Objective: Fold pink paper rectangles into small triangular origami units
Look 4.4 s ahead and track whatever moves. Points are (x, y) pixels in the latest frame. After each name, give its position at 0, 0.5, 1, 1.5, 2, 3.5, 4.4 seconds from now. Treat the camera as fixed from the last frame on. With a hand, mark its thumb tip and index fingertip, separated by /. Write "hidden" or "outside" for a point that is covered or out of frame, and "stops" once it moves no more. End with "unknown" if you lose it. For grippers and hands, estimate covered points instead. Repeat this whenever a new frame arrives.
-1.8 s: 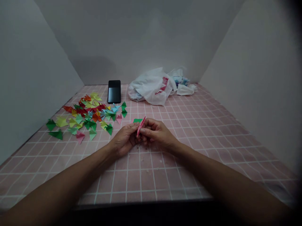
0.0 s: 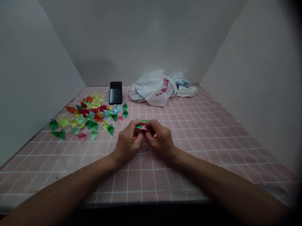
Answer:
left hand: (143, 132)/(145, 125) (143, 135)/(142, 135) (144, 136)/(142, 137) (143, 125)/(143, 131) (144, 126)/(142, 133) (146, 127)/(142, 129) (145, 126)/(143, 121)
right hand: (148, 131)/(146, 130) (150, 132)/(148, 132) (155, 131)/(149, 131) (148, 129)/(143, 133) (149, 128)/(143, 130) (149, 120)/(150, 116) (142, 126)/(145, 128)

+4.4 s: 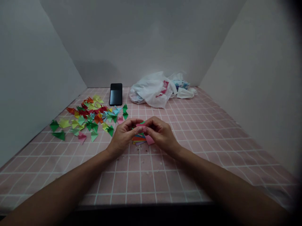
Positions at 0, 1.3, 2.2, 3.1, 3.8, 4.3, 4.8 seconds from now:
small folded pink origami paper: (142, 127) (142, 132) stops
left hand: (145, 128)/(142, 122) (144, 128)/(142, 128) (143, 127)/(142, 129) (143, 127)/(143, 131) (143, 128)/(143, 131) (144, 129)/(143, 132) (143, 129)/(141, 133)

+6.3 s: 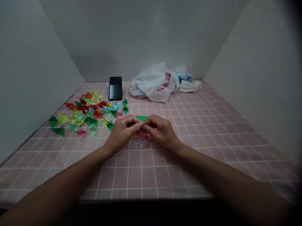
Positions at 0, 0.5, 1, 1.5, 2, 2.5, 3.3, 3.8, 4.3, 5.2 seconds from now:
small folded pink origami paper: (142, 127) (140, 125) (141, 127) (143, 122) (143, 122) (143, 123) (142, 119) (142, 122) (142, 124) (145, 127)
left hand: (144, 123)/(144, 128) (140, 119)/(140, 124) (143, 120)/(142, 125) (147, 125)/(141, 121) (144, 123)/(140, 124) (145, 124)/(140, 126) (143, 120)/(139, 124) (144, 121)/(143, 123) (145, 122)/(142, 126) (148, 127)/(144, 134)
right hand: (141, 126)/(147, 131) (141, 124)/(146, 127) (141, 125)/(144, 130) (144, 122)/(144, 124) (143, 123)/(144, 124) (143, 122)/(144, 126) (142, 122)/(145, 126) (142, 124)/(145, 128) (145, 122)/(146, 130) (145, 120)/(150, 125)

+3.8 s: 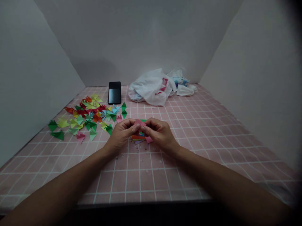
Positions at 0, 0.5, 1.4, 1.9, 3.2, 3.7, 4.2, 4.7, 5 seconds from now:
small folded pink origami paper: (140, 125) (140, 127) (143, 130) (143, 128) (135, 138) (138, 158) (134, 171) stops
left hand: (142, 124)/(141, 126) (142, 125)/(140, 130) (146, 130)/(142, 137) (144, 129)/(138, 136) (144, 143)/(136, 148) (139, 161)/(137, 167) (136, 170)/(132, 172) (134, 165)/(132, 169) (134, 167)/(131, 175)
right hand: (140, 127)/(143, 131) (143, 125)/(144, 133) (143, 124)/(148, 129) (143, 123)/(148, 130) (137, 140)/(142, 141) (141, 159)/(143, 164) (138, 166)/(141, 170) (133, 173)/(140, 177) (136, 172)/(140, 181)

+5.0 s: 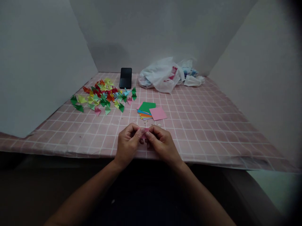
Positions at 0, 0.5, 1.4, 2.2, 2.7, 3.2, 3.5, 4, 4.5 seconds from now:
small folded pink origami paper: (144, 132) (145, 134) (149, 132) (147, 132) (146, 128) (146, 128) (147, 128) (149, 125) (150, 119)
left hand: (144, 129)/(142, 135) (148, 131)/(142, 139) (149, 131)/(147, 141) (145, 132)/(142, 142) (142, 129)/(142, 134) (144, 128)/(141, 131) (146, 130)/(142, 131) (146, 127)/(141, 122) (148, 122)/(143, 121)
right hand: (145, 133)/(148, 140) (145, 135)/(148, 144) (149, 133)/(151, 141) (150, 130)/(150, 142) (149, 131)/(146, 134) (149, 130)/(147, 134) (147, 132)/(147, 133) (148, 127)/(149, 129) (148, 120)/(150, 122)

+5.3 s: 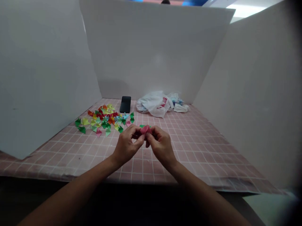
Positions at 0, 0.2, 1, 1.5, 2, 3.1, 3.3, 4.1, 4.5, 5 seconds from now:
small folded pink origami paper: (145, 130) (145, 125) (145, 122) (144, 126) (145, 129) (145, 126) (145, 127) (145, 125) (143, 126) (143, 129)
left hand: (145, 135)/(146, 134) (147, 131)/(145, 129) (145, 123)/(144, 125) (147, 128)/(145, 130) (146, 128)/(142, 132) (146, 127)/(142, 133) (145, 128)/(143, 133) (145, 126)/(140, 131) stops
right hand: (144, 132)/(146, 136) (144, 126)/(146, 131) (144, 124)/(146, 123) (144, 125)/(147, 128) (145, 126)/(147, 129) (145, 124)/(147, 132) (145, 126)/(147, 133) stops

